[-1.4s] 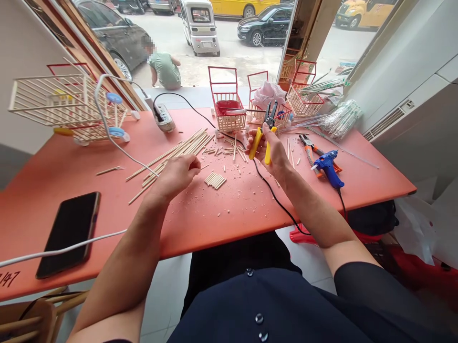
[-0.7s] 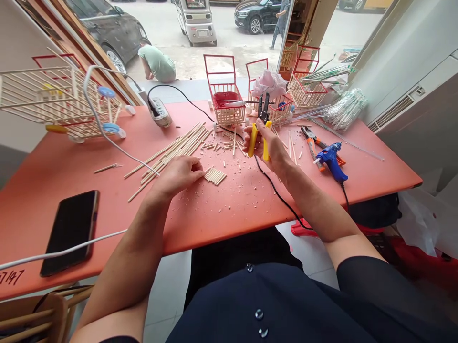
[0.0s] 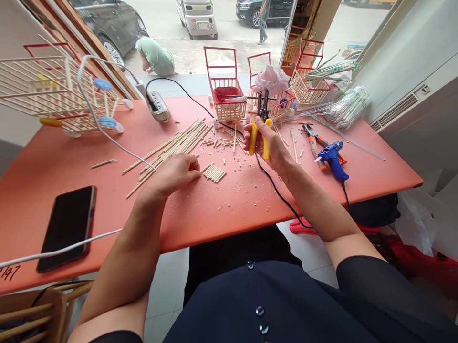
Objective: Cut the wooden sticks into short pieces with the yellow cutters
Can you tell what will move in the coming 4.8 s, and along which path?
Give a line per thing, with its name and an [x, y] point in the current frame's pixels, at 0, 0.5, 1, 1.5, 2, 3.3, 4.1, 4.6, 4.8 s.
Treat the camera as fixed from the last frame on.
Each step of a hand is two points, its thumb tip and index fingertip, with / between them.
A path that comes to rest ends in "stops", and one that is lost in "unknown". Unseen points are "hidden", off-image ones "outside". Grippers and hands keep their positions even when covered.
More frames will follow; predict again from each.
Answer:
yellow-handled cutters: [260, 122] [260, 122] [258, 123] [254, 127] [237, 139] [231, 146] [228, 149] stops
thin wooden stick: [205, 169] [208, 169] [208, 169] [210, 158] [223, 158] [201, 129] [209, 135] stops
left hand: [197, 175]/[195, 176] [197, 175]/[195, 177] [198, 177]/[194, 180] [206, 165]/[201, 169] [220, 163]/[215, 165] [207, 136]/[199, 139] [216, 138]/[208, 143] stops
right hand: [253, 101]/[242, 122] [253, 101]/[241, 120] [248, 106]/[244, 127] [238, 118]/[240, 135] [221, 156]/[227, 152] [216, 156]/[234, 154] [217, 158]/[231, 155] [217, 159]/[231, 156] [214, 159]/[233, 159]

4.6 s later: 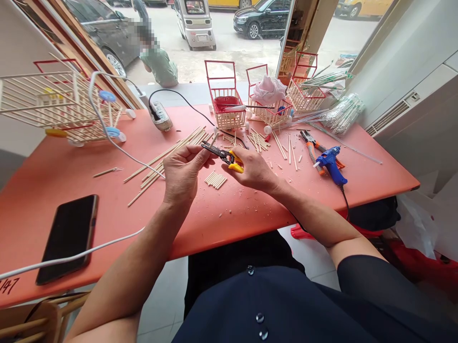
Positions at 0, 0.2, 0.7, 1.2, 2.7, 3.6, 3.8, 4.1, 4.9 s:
yellow-handled cutters: [228, 157] [227, 158] [226, 162] [230, 174] [246, 141] [241, 143] [240, 145] stops
thin wooden stick: [210, 144] [210, 144] [196, 145] [201, 151] [228, 161] [220, 167] [221, 167] [223, 168] [225, 170]
short wooden stick piece: hidden hidden hidden hidden hidden [208, 179] [207, 169] [216, 167] [221, 172]
left hand: [216, 147]/[207, 151] [216, 147]/[208, 151] [206, 146]/[195, 135] [218, 153]/[208, 153] [233, 168]/[228, 173] [203, 180]/[202, 181] [206, 174]/[204, 175] [221, 172]/[216, 170] [229, 176]/[220, 176]
right hand: [218, 166]/[231, 163] [215, 167]/[234, 166] [212, 173]/[230, 179] [223, 163]/[226, 194] [223, 150]/[233, 154] [227, 156]/[233, 155] stops

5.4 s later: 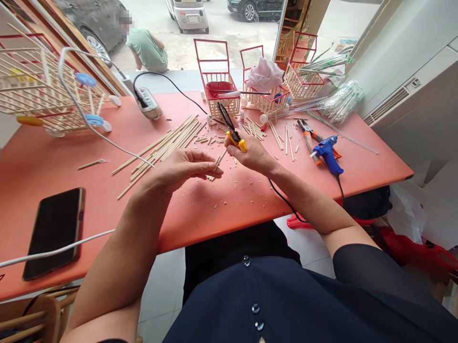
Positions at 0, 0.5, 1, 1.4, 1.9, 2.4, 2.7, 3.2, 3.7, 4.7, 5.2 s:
yellow-handled cutters: [235, 135] [235, 133] [236, 130] [240, 130] [235, 132] [237, 142] [235, 149] [232, 151] [231, 152] [226, 152] [225, 154]
thin wooden stick: [221, 159] [218, 143] [224, 140] [226, 139] [224, 140] [205, 127] [213, 133] [217, 138] [218, 140] [215, 141] [214, 141]
short wooden stick piece: [217, 162] [214, 150] [221, 149] [223, 152] [222, 149] [202, 136] [209, 141] [213, 146] [214, 148] [210, 147] [210, 148]
left hand: [226, 167]/[218, 167] [221, 155]/[216, 154] [229, 152]/[225, 152] [229, 149]/[226, 152] [233, 151]/[225, 155] [209, 143]/[204, 143] [217, 147]/[211, 148] [224, 151]/[216, 150] [225, 152]/[218, 150] [219, 153]/[213, 150] [218, 153]/[212, 150]

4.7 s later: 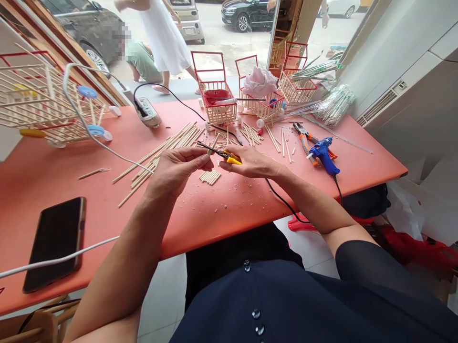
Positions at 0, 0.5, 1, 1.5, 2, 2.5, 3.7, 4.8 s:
thin wooden stick: [213, 146] [213, 147] [214, 143] [211, 143] [194, 148] [200, 174] [207, 152] [204, 151]
short wooden stick piece: [209, 152] [209, 153] [209, 149] [206, 150] [192, 149] [199, 176] hidden hidden
left hand: [218, 158]/[212, 155] [217, 158]/[211, 155] [216, 153]/[210, 151] [214, 154]/[207, 151] [202, 154]/[196, 158] [199, 172]/[199, 176] [207, 155]/[209, 161] [216, 153]/[211, 156]
right hand: [216, 165]/[228, 163] [216, 165]/[226, 165] [216, 161]/[215, 158] [210, 160]/[222, 164] [212, 158]/[225, 163] stops

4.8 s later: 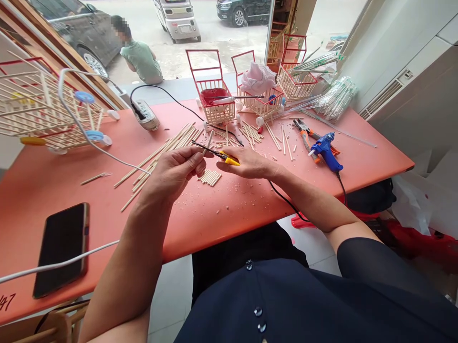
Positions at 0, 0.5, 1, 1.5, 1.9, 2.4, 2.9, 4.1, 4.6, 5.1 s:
yellow-handled cutters: [222, 156] [223, 157] [224, 155] [225, 156] [224, 155] [223, 157] [223, 157] [231, 143] stops
thin wooden stick: [203, 152] [203, 152] [205, 149] [199, 145] [198, 146] [198, 146] [197, 146] [201, 175] stops
left hand: [215, 154]/[210, 157] [212, 153]/[207, 160] [213, 152]/[209, 152] [208, 147]/[205, 151] [210, 146]/[204, 151] [209, 148]/[203, 153] [209, 147]/[203, 151] [199, 167]/[196, 175] [189, 161]/[188, 162] [201, 146]/[197, 150]
right hand: [209, 166]/[226, 164] [209, 165]/[232, 164] [209, 165]/[224, 166] [210, 165]/[223, 168] [211, 165]/[227, 165] [209, 164]/[227, 167] [208, 165]/[232, 165] [215, 150]/[232, 156] [217, 151]/[234, 155] [215, 147]/[233, 154]

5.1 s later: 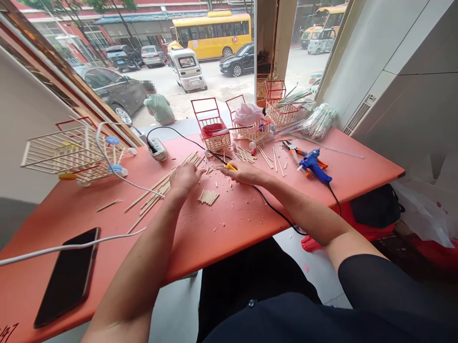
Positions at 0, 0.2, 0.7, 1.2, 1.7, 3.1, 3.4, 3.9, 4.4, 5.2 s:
yellow-handled cutters: [227, 165] [226, 165] [227, 165] [233, 153] [233, 155] [222, 167] [220, 171] [218, 176] [222, 169] [224, 161]
thin wooden stick: hidden hidden [198, 163] [219, 164] [216, 166] [215, 179] [212, 183] [213, 186] [214, 182] [212, 175]
short wooden stick piece: hidden hidden hidden hidden [201, 194] [202, 195] [198, 186] [211, 185] [212, 182] [212, 176]
left hand: [201, 171]/[198, 174] [201, 176]/[199, 178] [196, 172]/[201, 171] [222, 158]/[213, 160] [216, 169]/[207, 159] [205, 193]/[196, 198] [205, 186]/[198, 191] [221, 183]/[214, 188] [223, 183]/[219, 186] [226, 175]/[212, 176]
right hand: [211, 169]/[228, 174] [211, 171]/[229, 175] [214, 171]/[227, 173] [216, 163]/[222, 162] [215, 166]/[224, 163] [220, 175]/[221, 171] [218, 180]/[218, 175] [216, 184]/[214, 179] [214, 179]/[215, 174] [214, 175]/[219, 168]

